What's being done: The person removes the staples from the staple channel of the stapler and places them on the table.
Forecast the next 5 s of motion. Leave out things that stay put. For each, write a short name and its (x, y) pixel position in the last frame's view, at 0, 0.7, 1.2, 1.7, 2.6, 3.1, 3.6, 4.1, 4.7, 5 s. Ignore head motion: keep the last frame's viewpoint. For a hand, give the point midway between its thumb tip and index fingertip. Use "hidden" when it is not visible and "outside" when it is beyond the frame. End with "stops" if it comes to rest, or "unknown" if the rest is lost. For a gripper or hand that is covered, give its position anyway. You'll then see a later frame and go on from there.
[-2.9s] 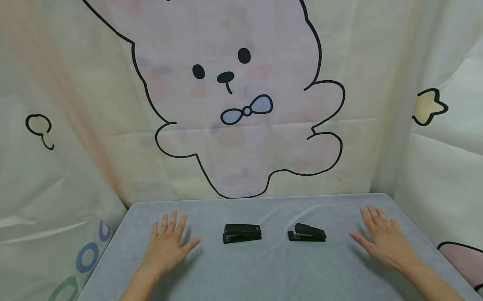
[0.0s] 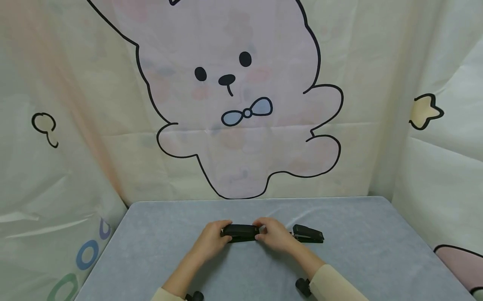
large black stapler: (241, 232) (244, 236) (254, 253) (265, 269) (263, 272) (260, 272) (261, 272) (264, 272) (268, 273) (270, 273)
left hand: (235, 233) (238, 238) (248, 257) (258, 275) (249, 281) stops
right hand: (257, 234) (260, 238) (273, 256) (286, 275) (267, 272) (257, 276) (259, 274) (266, 269) (276, 267) (282, 264)

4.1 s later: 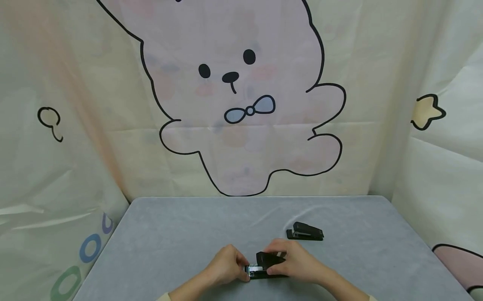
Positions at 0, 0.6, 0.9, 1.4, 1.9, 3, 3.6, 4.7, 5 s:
large black stapler: (265, 268) (269, 269) (271, 269) (273, 269) (277, 268) (286, 268) (287, 268) (277, 270) (268, 271)
right hand: (267, 265) (277, 263) (283, 260) (294, 259) (301, 260) (317, 264) (318, 264) (283, 264) (274, 271)

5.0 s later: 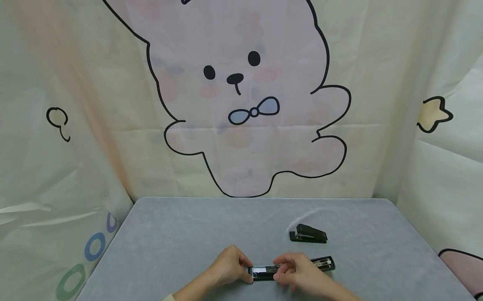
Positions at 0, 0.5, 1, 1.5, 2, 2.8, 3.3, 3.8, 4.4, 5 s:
large black stapler: (271, 273) (290, 268) (291, 268) (290, 268) (291, 268) (290, 269) (285, 272) (290, 271) stops
strip of silver staples: (259, 270) (259, 270) (259, 270) (259, 270) (260, 269) (266, 266) (287, 262) (311, 259) (348, 253) (364, 260)
right hand: (277, 273) (270, 279) (269, 274) (269, 274) (269, 274) (274, 268) (295, 263) (322, 260) (359, 253) (374, 263)

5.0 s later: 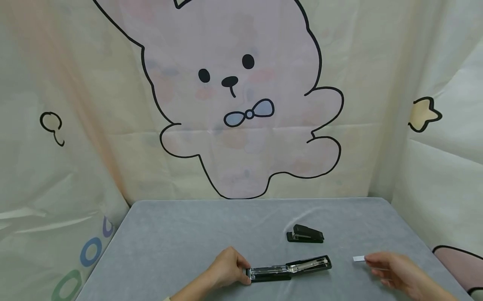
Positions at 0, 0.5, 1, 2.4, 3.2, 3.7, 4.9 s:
large black stapler: (288, 270) (288, 271) (288, 271) (288, 271) (287, 272) (272, 264) (225, 243)
left hand: (253, 281) (253, 281) (254, 281) (253, 282) (252, 283) (238, 276) (194, 248)
right hand: (370, 261) (374, 268) (373, 256) (330, 264) (319, 268) (304, 261) (251, 242)

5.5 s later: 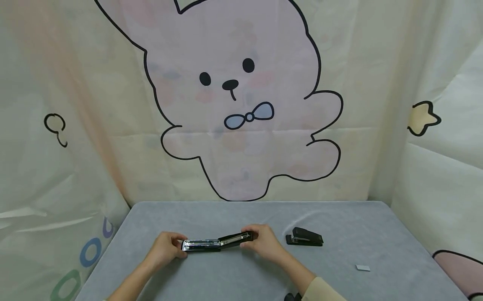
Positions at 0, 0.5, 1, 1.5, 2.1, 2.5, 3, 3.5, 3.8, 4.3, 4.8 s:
left hand: (189, 251) (188, 251) (190, 240) (209, 229) (244, 233) (273, 243) (287, 241) (297, 237) (300, 234) stops
right hand: (243, 241) (246, 238) (260, 232) (275, 230) (302, 232) (314, 238) (320, 238) stops

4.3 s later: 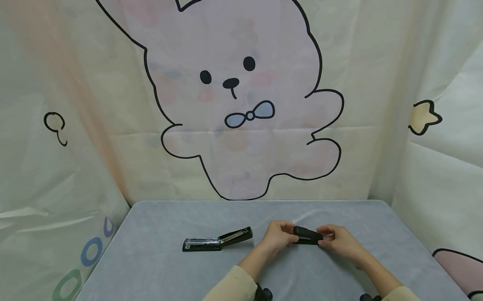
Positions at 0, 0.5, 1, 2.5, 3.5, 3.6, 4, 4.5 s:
small black stapler: (306, 236) (305, 237) (304, 241) (282, 279) (272, 283) stops
left hand: (303, 236) (302, 235) (300, 239) (273, 278) (259, 281) (257, 281) (258, 284) (260, 286)
right hand: (322, 239) (322, 240) (321, 245) (298, 282) (285, 280) (283, 279) (275, 279) (271, 281)

